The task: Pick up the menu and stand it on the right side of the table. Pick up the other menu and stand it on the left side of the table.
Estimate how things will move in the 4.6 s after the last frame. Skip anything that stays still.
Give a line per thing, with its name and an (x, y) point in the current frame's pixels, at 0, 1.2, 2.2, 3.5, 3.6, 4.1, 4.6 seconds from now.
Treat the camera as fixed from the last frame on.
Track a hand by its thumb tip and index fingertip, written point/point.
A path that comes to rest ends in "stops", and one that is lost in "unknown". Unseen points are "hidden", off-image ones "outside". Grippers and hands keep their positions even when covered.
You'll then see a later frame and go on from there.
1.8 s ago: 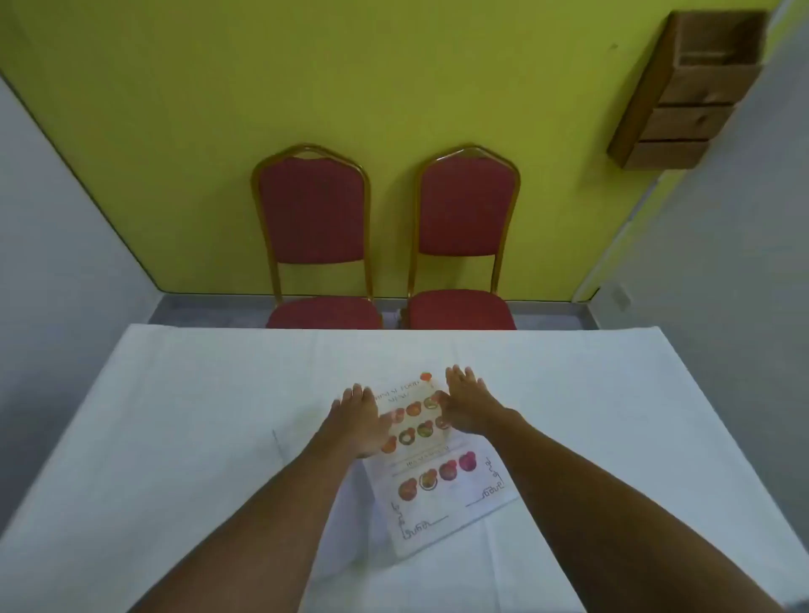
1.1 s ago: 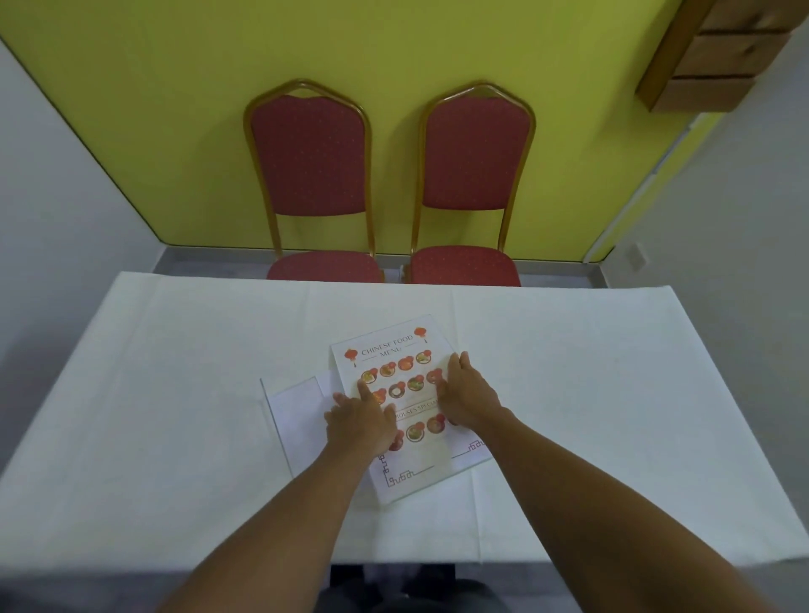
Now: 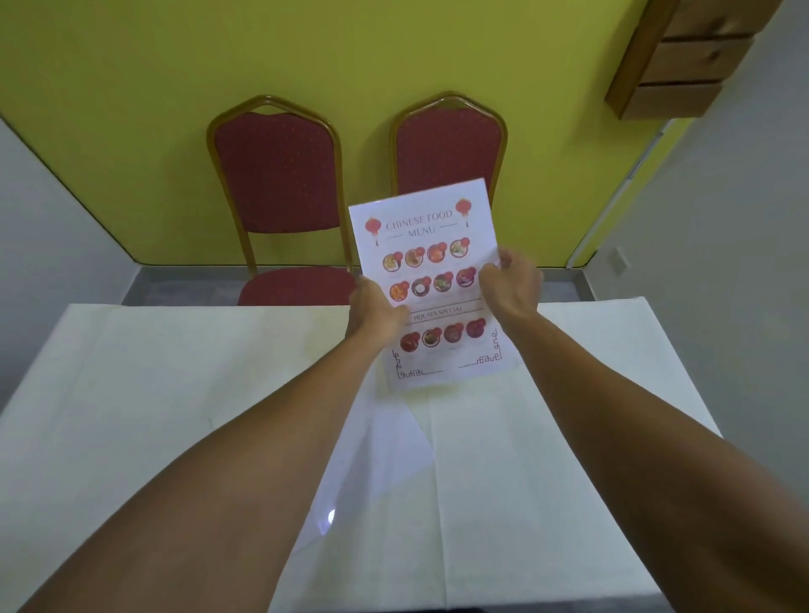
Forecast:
Chinese food menu in acrylic stand: (432, 286) (442, 266) stops
Thai food menu in acrylic stand: (348, 465) (348, 465) (348, 465) (348, 465) (348, 465) (306, 428) (270, 360)
left hand: (407, 307)/(377, 286) (407, 337)/(391, 292) (407, 333)/(377, 285) (359, 504)/(307, 442) (363, 515)/(306, 442) (322, 514)/(326, 466) (230, 330)/(247, 316)
right hand: (493, 273)/(480, 259) (479, 327)/(475, 313) (489, 316)/(488, 290) (389, 428)/(420, 395) (401, 416)/(429, 392) (393, 383)/(389, 383) (358, 354)/(344, 360)

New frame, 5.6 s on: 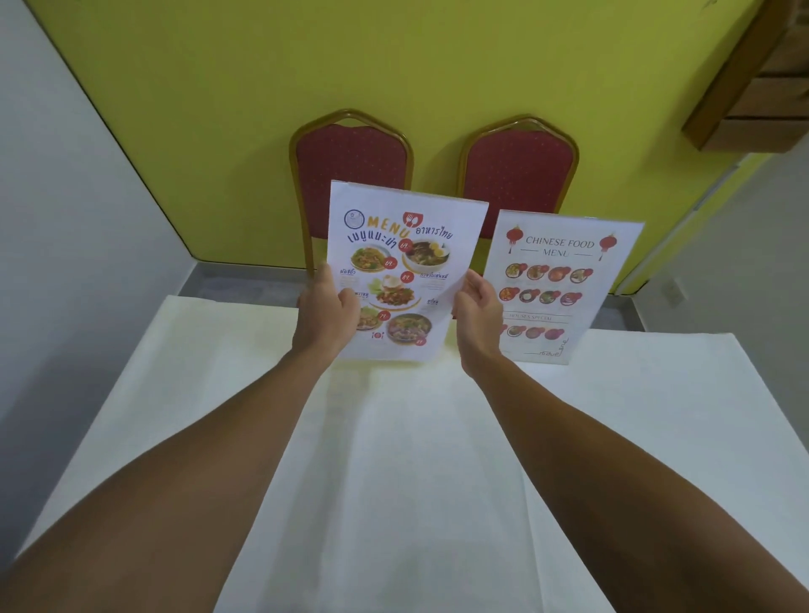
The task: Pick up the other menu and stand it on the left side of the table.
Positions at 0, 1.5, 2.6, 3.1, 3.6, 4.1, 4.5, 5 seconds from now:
Thai food menu in acrylic stand: (398, 276) (399, 284) (398, 285) (398, 285) (388, 280) (268, 262) (231, 267) (234, 264)
left hand: (340, 293)/(339, 275) (356, 334)/(336, 276) (346, 361)/(333, 313) (352, 353)/(331, 308) (343, 328)/(332, 284) (204, 306)/(202, 264) (162, 322)/(165, 266) (177, 332)/(168, 281)
right hand: (459, 292)/(466, 274) (441, 325)/(442, 304) (460, 345)/(473, 314) (454, 340)/(451, 314) (436, 326)/(425, 314) (328, 304)/(311, 286) (292, 305)/(274, 284) (288, 326)/(273, 296)

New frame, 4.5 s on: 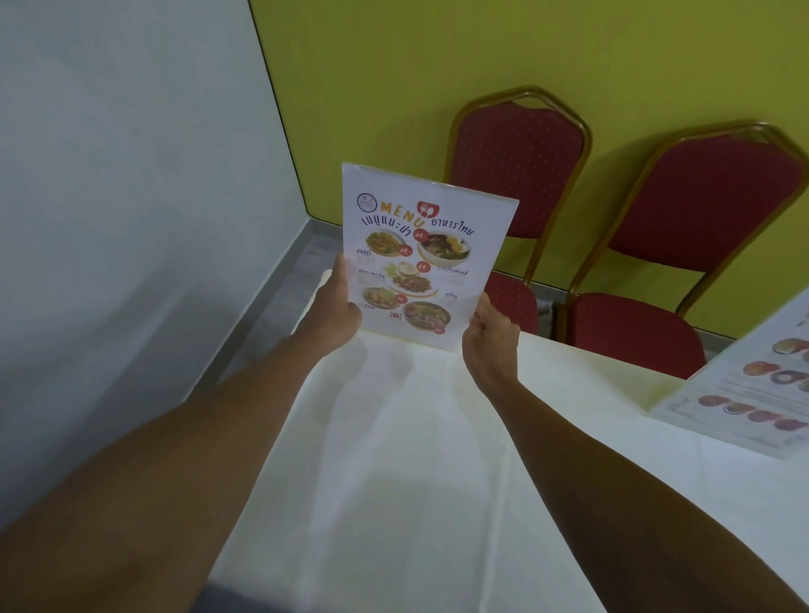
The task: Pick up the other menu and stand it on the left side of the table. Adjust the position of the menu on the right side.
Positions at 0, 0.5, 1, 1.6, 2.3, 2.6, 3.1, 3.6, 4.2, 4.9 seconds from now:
Chinese food menu in acrylic stand: (761, 386) (761, 386) (761, 386) (761, 386) (761, 386) (761, 386) (761, 386) (761, 386) outside outside
Thai food menu in acrylic stand: (416, 260) (415, 256) (404, 250) (401, 249) (398, 267) (398, 267) (398, 267) (398, 267) (398, 267) hidden
left hand: (350, 312)/(363, 252) (355, 322)/(355, 265) (352, 314)/(339, 258) (350, 320)/(336, 265) (442, 382)/(428, 327) (576, 431)/(566, 379) (716, 467)/(694, 410) (726, 421)/(691, 362) (791, 410)/(761, 369) outside
right hand: (484, 322)/(465, 292) (468, 341)/(455, 303) (454, 337)/(447, 301) (454, 349)/(455, 303) (552, 420)/(552, 370) (685, 470)/(677, 427) outside outside outside outside

